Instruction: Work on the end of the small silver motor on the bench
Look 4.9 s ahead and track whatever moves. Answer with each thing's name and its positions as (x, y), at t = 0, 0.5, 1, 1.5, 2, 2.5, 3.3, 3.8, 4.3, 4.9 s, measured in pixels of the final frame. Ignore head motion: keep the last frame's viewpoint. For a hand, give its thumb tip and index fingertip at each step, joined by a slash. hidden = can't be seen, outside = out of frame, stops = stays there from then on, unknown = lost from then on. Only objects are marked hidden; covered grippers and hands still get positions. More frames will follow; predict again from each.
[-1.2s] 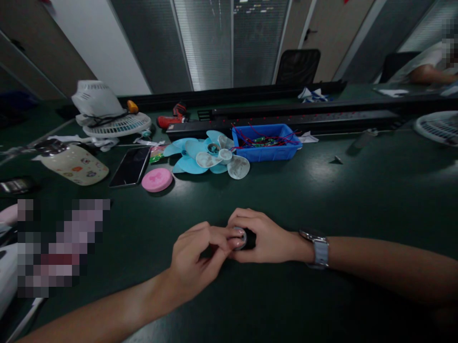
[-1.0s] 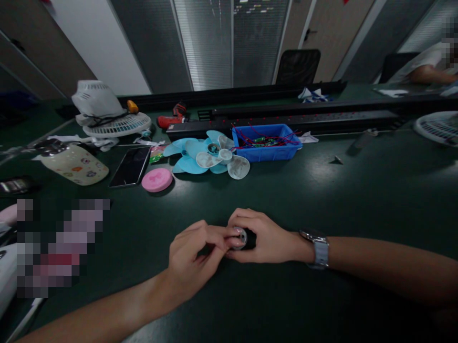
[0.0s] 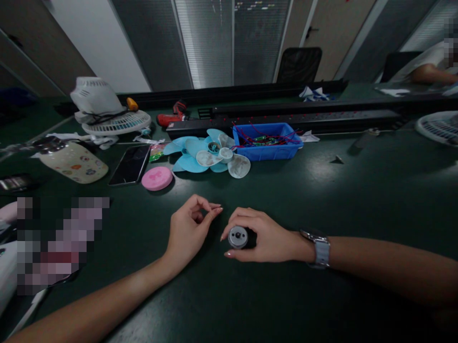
left hand: (219, 209)/(210, 211) (219, 210)/(211, 213) (217, 213)/(212, 205) (216, 213)/(217, 201) (226, 227)/(213, 230) (229, 237)/(225, 240) (232, 236)/(232, 232) (232, 238)/(238, 233) (230, 238)/(237, 238) (230, 240)/(239, 242)
right hand: (229, 260)/(224, 241) (229, 259)/(223, 240) (229, 259)/(223, 240) (230, 259)/(223, 240) (229, 261)/(225, 238) (229, 259)/(229, 240) stops

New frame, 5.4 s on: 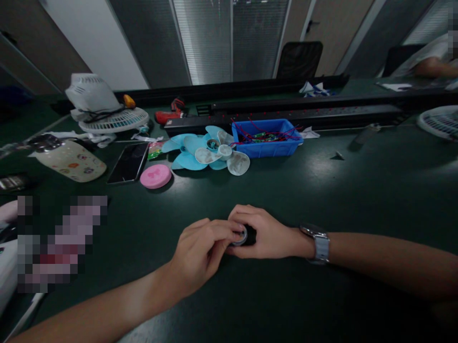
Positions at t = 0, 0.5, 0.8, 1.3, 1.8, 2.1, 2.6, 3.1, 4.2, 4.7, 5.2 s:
small silver cylindrical motor: (241, 235) (241, 236) (243, 236) (242, 236) (242, 236) (243, 235) (239, 236) (238, 234) (236, 232) (234, 233) (234, 268)
left hand: (228, 238)/(238, 240) (227, 237)/(238, 240) (229, 240)/(241, 244) (229, 242)/(242, 251) (228, 243)/(242, 252) (230, 243)/(242, 249) (234, 234)/(231, 217) (223, 214)/(211, 201) (218, 216)/(223, 203) (212, 229)/(205, 225) (220, 277)/(209, 281)
right hand: (229, 254)/(232, 238) (229, 254)/(234, 238) (232, 252)/(230, 237) (231, 252)/(233, 237) (231, 251)/(233, 237) (234, 252)/(233, 236) (230, 252)/(233, 240) (228, 257)/(224, 237) (225, 257)/(222, 236) (221, 257)/(232, 231) (224, 287)/(229, 265)

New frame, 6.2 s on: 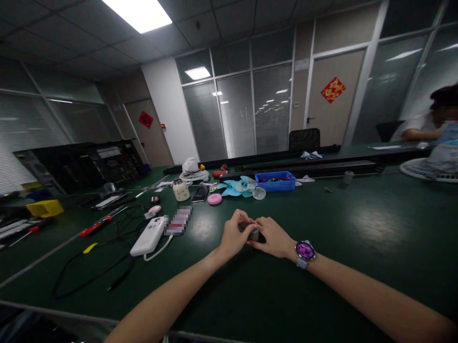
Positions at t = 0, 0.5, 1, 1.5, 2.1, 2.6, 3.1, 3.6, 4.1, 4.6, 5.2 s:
left hand: (254, 224)/(248, 222) (257, 226)/(250, 218) (253, 225)/(246, 219) (254, 225)/(247, 219) (256, 228)/(249, 216) (256, 228)/(247, 215) (254, 226)/(244, 218) (254, 228)/(250, 218) (255, 231)/(250, 224) (244, 221)/(238, 216) (249, 223)/(244, 217)

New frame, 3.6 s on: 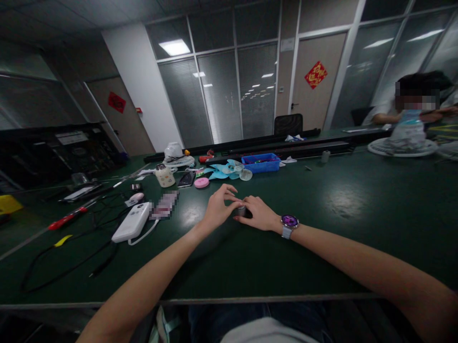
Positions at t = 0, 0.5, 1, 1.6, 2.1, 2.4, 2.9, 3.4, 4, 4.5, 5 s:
small silver cylindrical motor: (241, 211) (241, 211) (240, 210) (240, 210) (241, 211) (241, 211) (241, 211) (242, 212) (247, 224) stops
left hand: (241, 203)/(237, 194) (242, 206)/(237, 199) (231, 199)/(225, 194) (236, 199)/(232, 195) (243, 202)/(240, 198) (242, 202)/(239, 201) (244, 205)/(239, 199) (246, 207)/(241, 201) (251, 223)/(247, 211) (238, 213)/(234, 203) (236, 226)/(239, 212)
right hand: (235, 219)/(238, 209) (235, 220)/(238, 211) (235, 220)/(240, 211) (235, 221)/(239, 210) (235, 221)/(238, 210) (235, 220)/(240, 211) (235, 221)/(239, 211) (236, 222)/(241, 214) (238, 235)/(250, 225) (239, 232)/(249, 227) (239, 232)/(246, 226)

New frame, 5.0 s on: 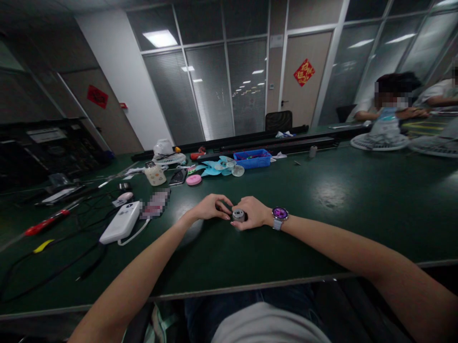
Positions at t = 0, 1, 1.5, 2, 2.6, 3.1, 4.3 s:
left hand: (229, 221)/(232, 207) (241, 212)/(235, 198) (242, 213)/(236, 203) (242, 216)/(239, 207) (241, 208)/(236, 200) (231, 213)/(228, 209) (240, 211)/(232, 203)

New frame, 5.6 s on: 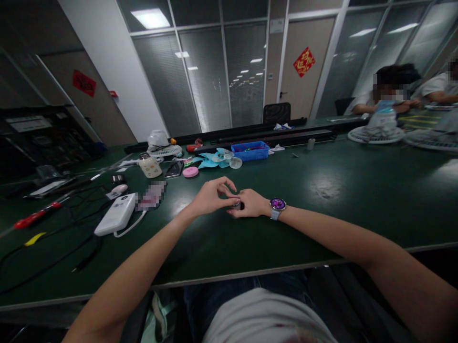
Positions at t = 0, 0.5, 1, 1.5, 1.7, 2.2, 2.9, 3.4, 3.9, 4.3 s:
left hand: (239, 202)/(235, 192) (237, 195)/(231, 187) (227, 203)/(226, 198) (234, 191)/(228, 189) (239, 194)/(230, 191) (240, 197)/(231, 192) (239, 201)/(233, 194) (238, 201)/(236, 196) stops

